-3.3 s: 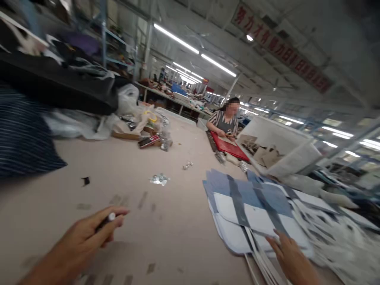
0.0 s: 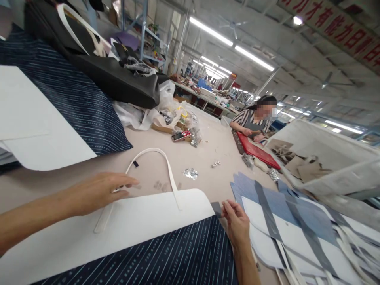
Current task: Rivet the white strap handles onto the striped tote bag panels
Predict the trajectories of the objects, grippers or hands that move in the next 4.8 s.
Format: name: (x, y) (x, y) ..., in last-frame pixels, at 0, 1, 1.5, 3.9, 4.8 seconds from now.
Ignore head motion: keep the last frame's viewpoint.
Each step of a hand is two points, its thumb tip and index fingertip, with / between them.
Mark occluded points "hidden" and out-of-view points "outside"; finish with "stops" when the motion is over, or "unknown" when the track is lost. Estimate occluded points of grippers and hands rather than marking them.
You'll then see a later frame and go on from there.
navy striped tote panel with white top and strap: (140, 240) (114, 253) (114, 253) hidden (146, 232)
small silver washer: hidden hidden hidden (198, 175) (182, 210)
left hand: (127, 188)/(138, 183) (139, 207)/(139, 202) (144, 222)/(150, 221) unknown
right hand: (226, 202)/(227, 203) (153, 241)/(147, 244) (152, 240)/(155, 242) (201, 175)/(199, 177) (183, 211)/(183, 218)

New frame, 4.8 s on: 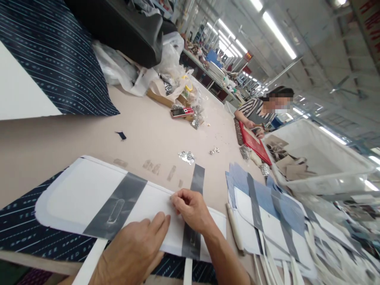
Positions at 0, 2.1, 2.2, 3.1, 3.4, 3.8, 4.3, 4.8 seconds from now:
navy striped tote panel with white top and strap: (128, 215) hidden (152, 214) (128, 216) (125, 216) (129, 218) (127, 216) (124, 217)
white-handled setting tool: (235, 228) (228, 220) (240, 220) (190, 198) (189, 199) (189, 196) (187, 196) hidden
right hand: (174, 199)/(173, 206) (231, 212)/(230, 207) (240, 207)/(239, 203) (212, 184)/(211, 186) (211, 183)/(210, 185) (210, 181)/(206, 179) (203, 181)/(196, 179) unknown

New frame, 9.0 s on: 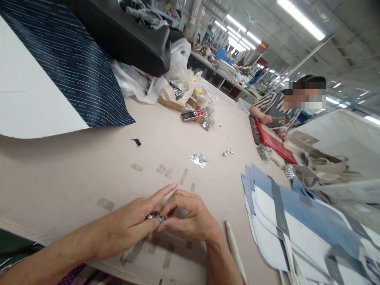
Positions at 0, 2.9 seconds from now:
navy striped tote panel with white top and strap: (47, 79) (146, 255)
handful of silver metal studs: (155, 217) (143, 193)
left hand: (159, 217)/(173, 185) (155, 197)/(152, 201)
right hand: (157, 232)/(163, 223) (209, 226)/(206, 224)

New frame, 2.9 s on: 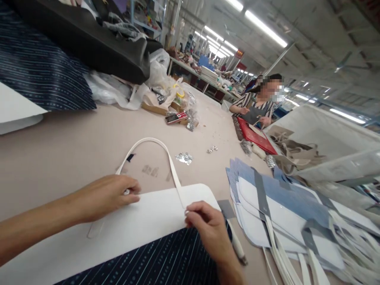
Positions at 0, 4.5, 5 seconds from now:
right hand: (190, 212)/(189, 212) (194, 160)/(193, 163) (198, 162)/(195, 167)

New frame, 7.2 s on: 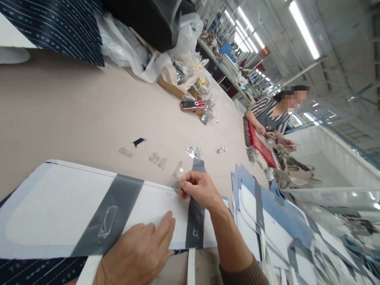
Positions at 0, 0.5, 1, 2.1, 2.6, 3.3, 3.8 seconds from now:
navy striped tote panel with white top and strap: (116, 218) (115, 220) (114, 219) (122, 210) (122, 210) (115, 207) (112, 208)
white-handled setting tool: hidden hidden hidden hidden (231, 251) (263, 253) (215, 191)
small silver washer: (178, 185) (179, 179) (176, 176) (169, 189) (159, 184) hidden hidden
right hand: (178, 185)/(180, 186) (184, 180)/(179, 178) (180, 179)/(174, 176) (171, 193)/(166, 193) (241, 220)/(239, 212) (261, 249)/(259, 238) (228, 184)/(228, 185)

